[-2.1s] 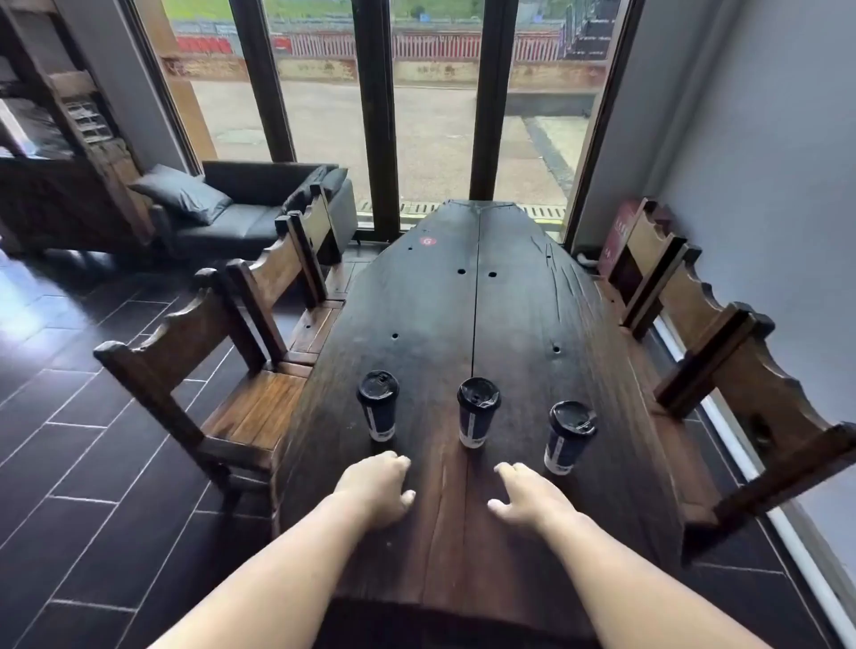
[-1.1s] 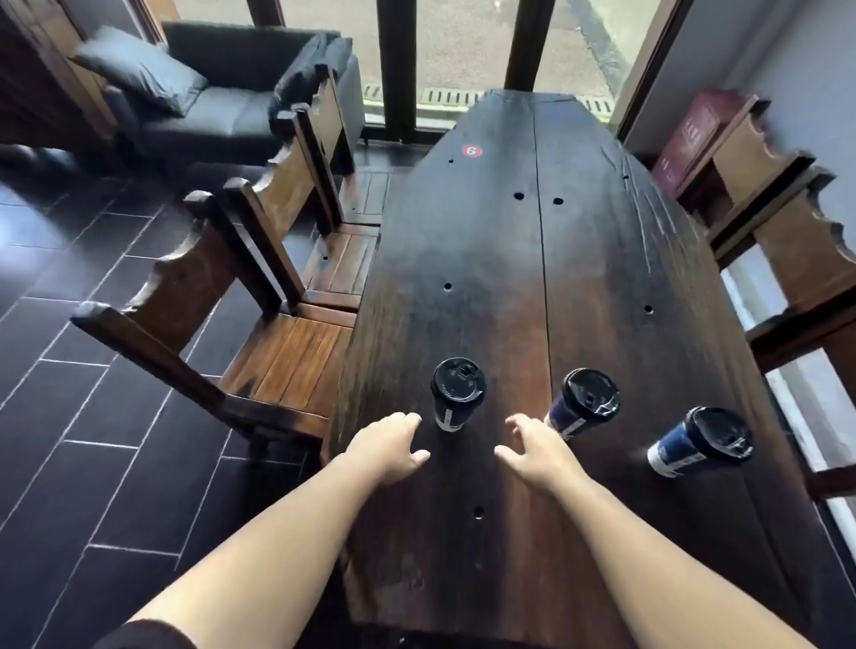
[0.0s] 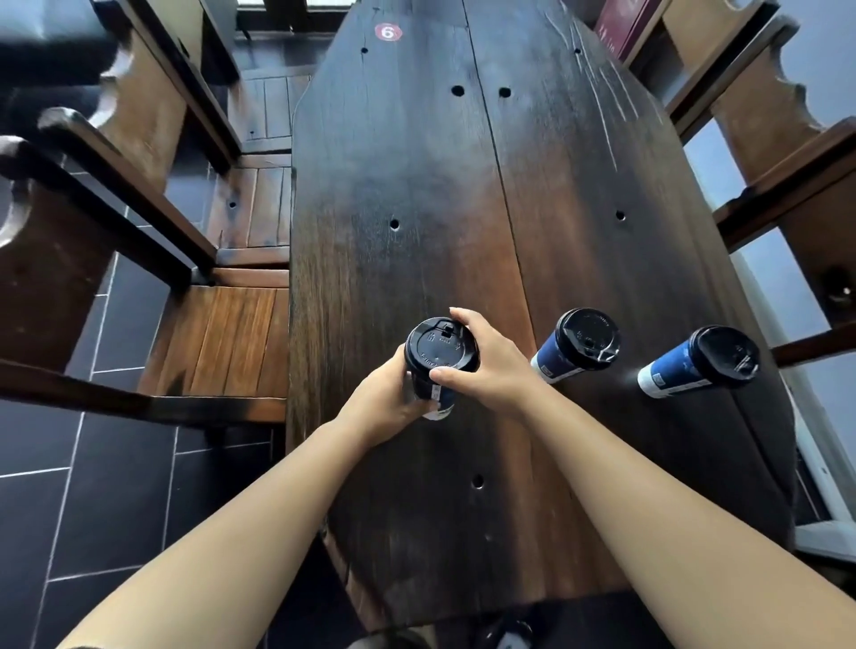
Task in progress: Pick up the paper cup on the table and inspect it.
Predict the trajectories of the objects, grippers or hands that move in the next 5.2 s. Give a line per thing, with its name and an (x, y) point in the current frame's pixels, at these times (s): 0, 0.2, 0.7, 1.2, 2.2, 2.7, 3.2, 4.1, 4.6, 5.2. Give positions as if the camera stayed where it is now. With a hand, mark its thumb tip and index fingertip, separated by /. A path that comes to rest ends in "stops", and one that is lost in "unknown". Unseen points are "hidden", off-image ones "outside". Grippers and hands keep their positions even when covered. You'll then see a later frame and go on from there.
blue paper cup with black lid: (439, 365) (453, 364) (544, 410) (771, 521) (544, 441) (465, 388) (442, 385) (439, 413) (437, 414) (460, 401)
left hand: (439, 408)/(431, 343) (454, 409)/(437, 332) (556, 468)/(518, 336) outside/(780, 398) (576, 505)/(532, 344) (475, 435)/(456, 355) (455, 422)/(435, 365) (455, 425)/(440, 394) (453, 425)/(441, 396) (471, 440)/(460, 376)
right hand: (433, 376)/(451, 311) (441, 353)/(459, 294) (585, 369)/(556, 308) outside (616, 355)/(567, 305) (461, 359)/(465, 326) (422, 344)/(431, 352) (416, 366)/(429, 375) (416, 366)/(431, 378) (423, 334)/(436, 338)

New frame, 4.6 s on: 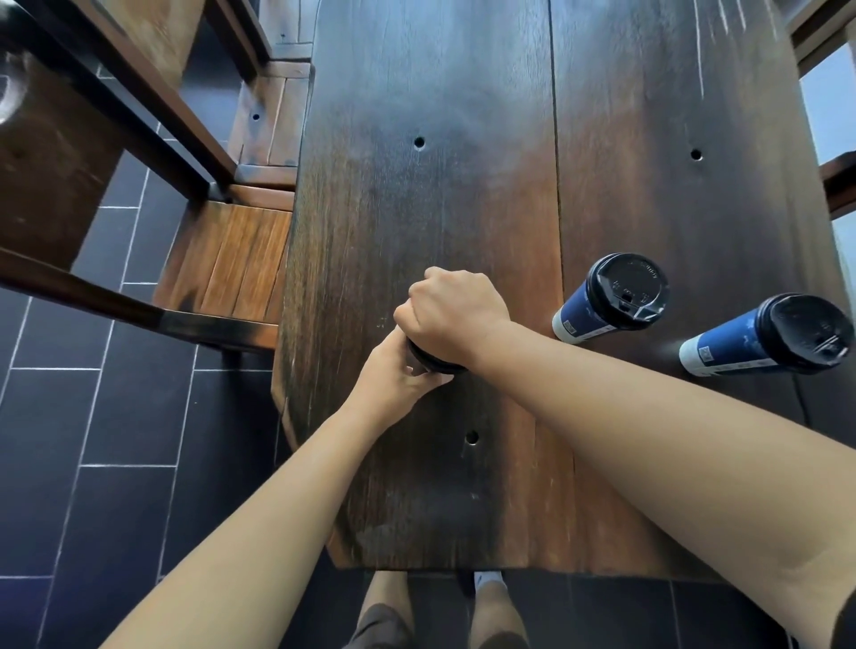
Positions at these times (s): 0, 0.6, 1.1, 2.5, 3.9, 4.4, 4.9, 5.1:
blue paper cup with black lid: (433, 357) (457, 346) (581, 373) hidden (546, 588) outside outside outside
left hand: (449, 372)/(438, 338) (462, 389)/(458, 314) (618, 389)/(556, 243) unknown
right hand: (411, 298)/(429, 315) (414, 252)/(435, 265) (715, 118)/(604, 43) unknown

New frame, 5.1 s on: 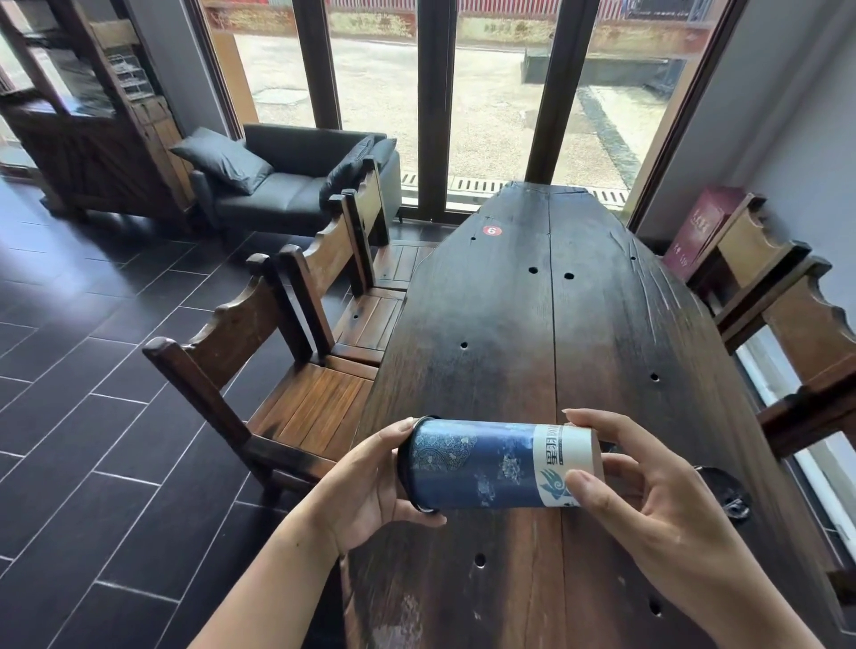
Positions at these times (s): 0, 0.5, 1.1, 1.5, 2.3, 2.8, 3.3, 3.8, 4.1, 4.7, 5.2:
blue paper cup with black lid: (499, 464) (512, 462) (517, 470) (516, 472) (520, 460) (520, 459) (524, 460) (523, 457) (516, 456) (515, 424) (532, 406)
left hand: (427, 428)/(451, 429) (432, 444)/(443, 407) (438, 435)/(455, 421) (437, 434)/(459, 429) (435, 436)/(446, 400) (446, 430)/(459, 413) (448, 443)/(456, 403) (452, 431)/(460, 408) (449, 428)/(456, 406) (500, 382)/(460, 338) (529, 417)/(505, 369)
right hand: (569, 481)/(567, 419) (608, 462)/(579, 418) (573, 477)/(567, 437) (582, 494)/(569, 434) (603, 465)/(585, 429) (585, 477)/(578, 428) (614, 433)/(593, 433) (613, 459)/(587, 433) (608, 462)/(580, 434) (537, 511)/(530, 448) (568, 432)/(552, 399)

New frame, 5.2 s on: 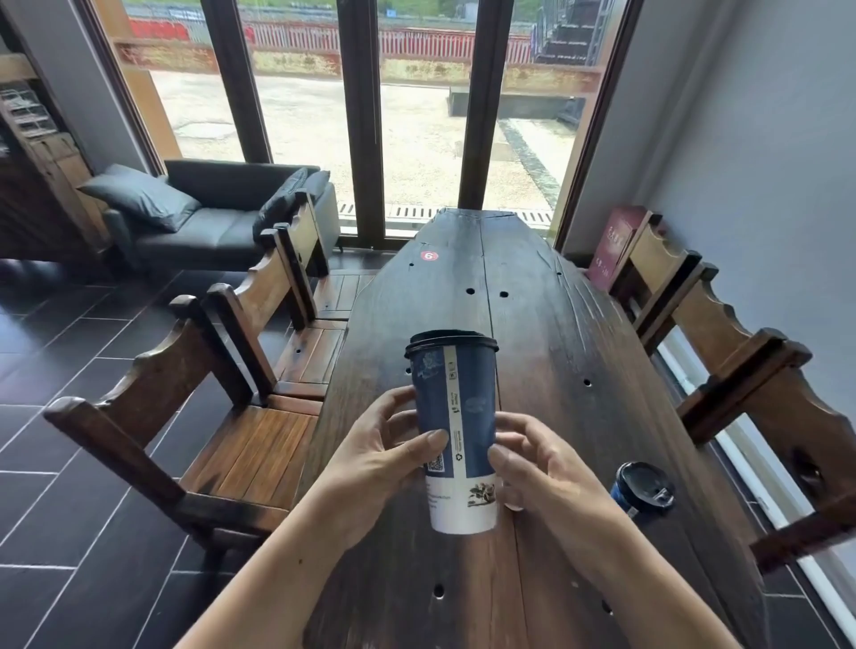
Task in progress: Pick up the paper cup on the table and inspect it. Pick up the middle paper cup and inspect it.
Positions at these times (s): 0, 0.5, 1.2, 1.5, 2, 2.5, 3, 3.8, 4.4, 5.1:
blue paper cup with black lid: (456, 431) (450, 445) (406, 436) (397, 429) (394, 434) stops
blue paper cup with black lid: (525, 471) (525, 471) (525, 471) (525, 471) (525, 471) (525, 471) (525, 471) (525, 471) (531, 480) (535, 506)
left hand: (452, 443)/(434, 396) (447, 454)/(433, 400) (398, 464)/(400, 421) (390, 457)/(387, 416) (384, 466)/(384, 426) (386, 496)/(379, 450) (418, 547)/(406, 504) (510, 503)/(493, 462) (535, 508)/(525, 465) (545, 525)/(518, 429)
right hand: (490, 452)/(479, 420) (465, 450)/(468, 417) (412, 470)/(417, 439) (405, 458)/(410, 431) (398, 462)/(407, 436) (416, 499)/(427, 462) (475, 536)/(484, 510) (557, 470)/(567, 440) (531, 485)/(539, 439) (560, 405)/(536, 421)

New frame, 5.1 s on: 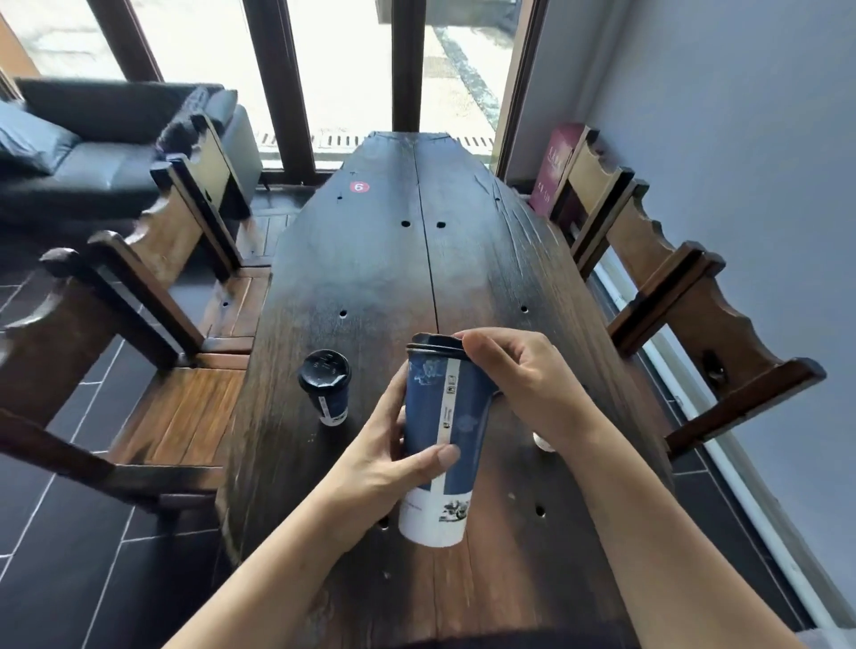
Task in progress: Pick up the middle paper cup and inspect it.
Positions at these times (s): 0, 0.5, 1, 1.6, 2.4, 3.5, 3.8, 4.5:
blue paper cup with black lid: (445, 439) (407, 422) (402, 413) (404, 456) (383, 447) (387, 446) (392, 447) (379, 450)
left hand: (453, 457)/(430, 362) (419, 461)/(389, 332) (411, 445)/(389, 330) (379, 411)/(370, 346) (284, 430)/(329, 427) (295, 454)/(333, 414) (305, 463)/(335, 420) (297, 510)/(303, 414)
right hand: (464, 332)/(447, 352) (430, 275)/(410, 323) (418, 275)/(406, 321) (393, 334)/(386, 339) (429, 451)/(423, 411) (437, 445)/(425, 378) (442, 453)/(423, 374) (425, 432)/(426, 383)

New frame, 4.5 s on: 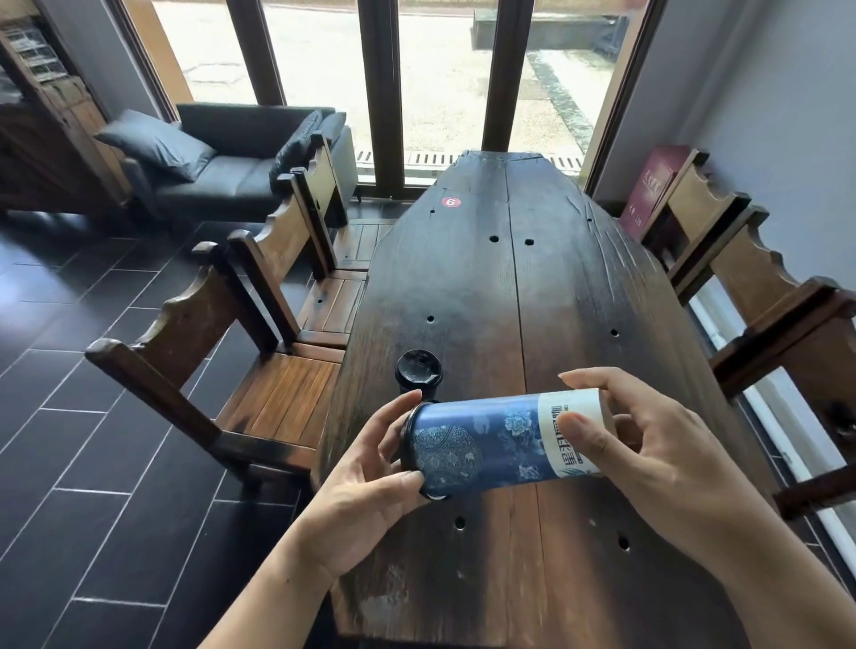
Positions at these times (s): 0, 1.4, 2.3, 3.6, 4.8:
blue paper cup with black lid: (506, 440) (521, 448) (517, 451) (558, 440) (514, 382)
left hand: (427, 482)/(428, 400) (442, 480)/(449, 404) (443, 448)/(446, 401) (563, 388)/(530, 364) (510, 401)/(507, 384)
right hand: (577, 422)/(560, 382) (605, 427)/(577, 399) (596, 439)/(565, 391) (555, 512)/(548, 452) (514, 408)/(517, 383)

